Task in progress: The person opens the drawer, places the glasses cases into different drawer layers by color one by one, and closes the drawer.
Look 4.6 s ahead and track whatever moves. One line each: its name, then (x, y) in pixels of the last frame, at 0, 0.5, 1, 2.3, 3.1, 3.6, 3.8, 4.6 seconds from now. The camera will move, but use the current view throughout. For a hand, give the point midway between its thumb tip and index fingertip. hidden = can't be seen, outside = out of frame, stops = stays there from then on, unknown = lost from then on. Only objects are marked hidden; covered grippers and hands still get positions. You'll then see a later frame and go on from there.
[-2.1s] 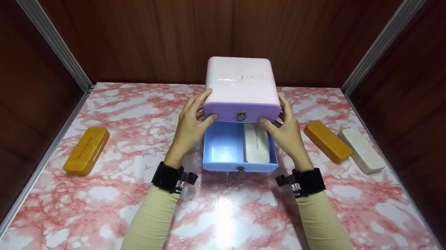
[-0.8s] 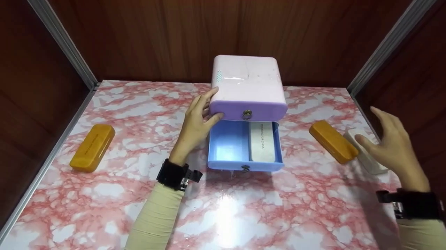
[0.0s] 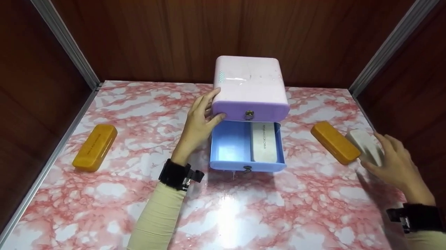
white glasses case: (367, 149) (369, 151) (368, 150) (366, 149) (360, 140) (336, 132) (330, 131) (306, 136)
right hand: (371, 144) (369, 152) (369, 153) (373, 152) (366, 143) (347, 139) (342, 139) (322, 145)

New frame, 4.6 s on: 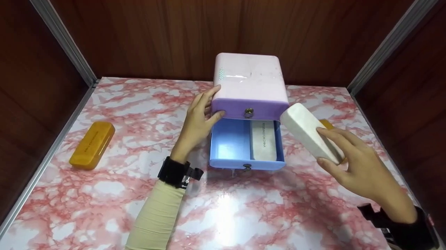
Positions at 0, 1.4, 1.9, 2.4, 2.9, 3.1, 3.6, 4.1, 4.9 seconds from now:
white glasses case: (312, 135) (256, 143) (246, 140) (239, 138) (233, 136) (232, 136) (231, 136) (229, 137) (227, 138)
right hand: (322, 143) (265, 147) (254, 143) (245, 140) (240, 138) (239, 139) (235, 139) (229, 137) (228, 136)

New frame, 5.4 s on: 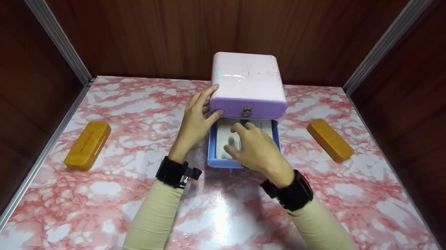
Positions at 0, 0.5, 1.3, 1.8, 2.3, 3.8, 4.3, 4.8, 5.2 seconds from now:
blue drawer: (245, 144) (245, 144) (245, 144) (245, 144) (244, 144) (245, 138) (244, 134) (244, 131) (244, 129)
right hand: (232, 139) (243, 151) (254, 180) (249, 177) (248, 175) (244, 155) (242, 146) (243, 139) (242, 136)

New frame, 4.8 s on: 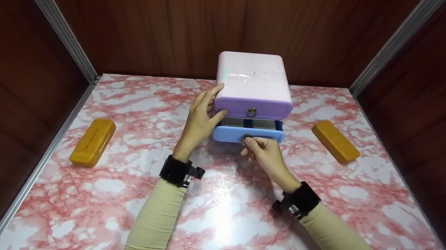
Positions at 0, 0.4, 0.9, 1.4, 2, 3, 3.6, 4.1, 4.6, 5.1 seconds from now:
right hand: (247, 139) (247, 136) (246, 132) (247, 130) (247, 129) (249, 130) (264, 134) (259, 142) (250, 146) (247, 148)

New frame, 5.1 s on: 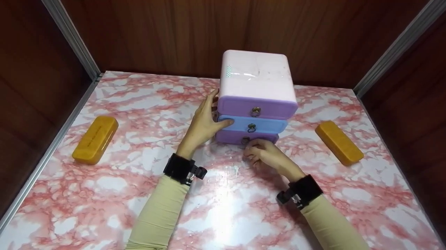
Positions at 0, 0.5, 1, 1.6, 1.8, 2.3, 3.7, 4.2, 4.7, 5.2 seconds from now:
purple drawer: (246, 138) (246, 138) (246, 138) (246, 141) (246, 142) (246, 144) (246, 150) (246, 152) stops
right hand: (250, 148) (246, 146) (245, 143) (244, 150) (245, 152) (245, 158) (245, 171) (246, 177) (246, 180) (246, 184)

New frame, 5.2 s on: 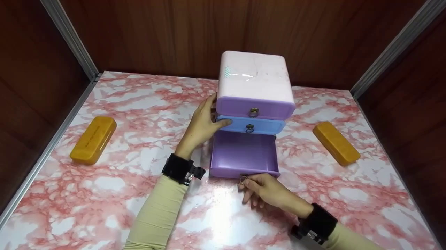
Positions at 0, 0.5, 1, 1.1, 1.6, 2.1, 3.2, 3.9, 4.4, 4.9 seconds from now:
right hand: (244, 184) (244, 187) (245, 192) (245, 195) (257, 189) (296, 152) (341, 122) (338, 136) (336, 141) (338, 142)

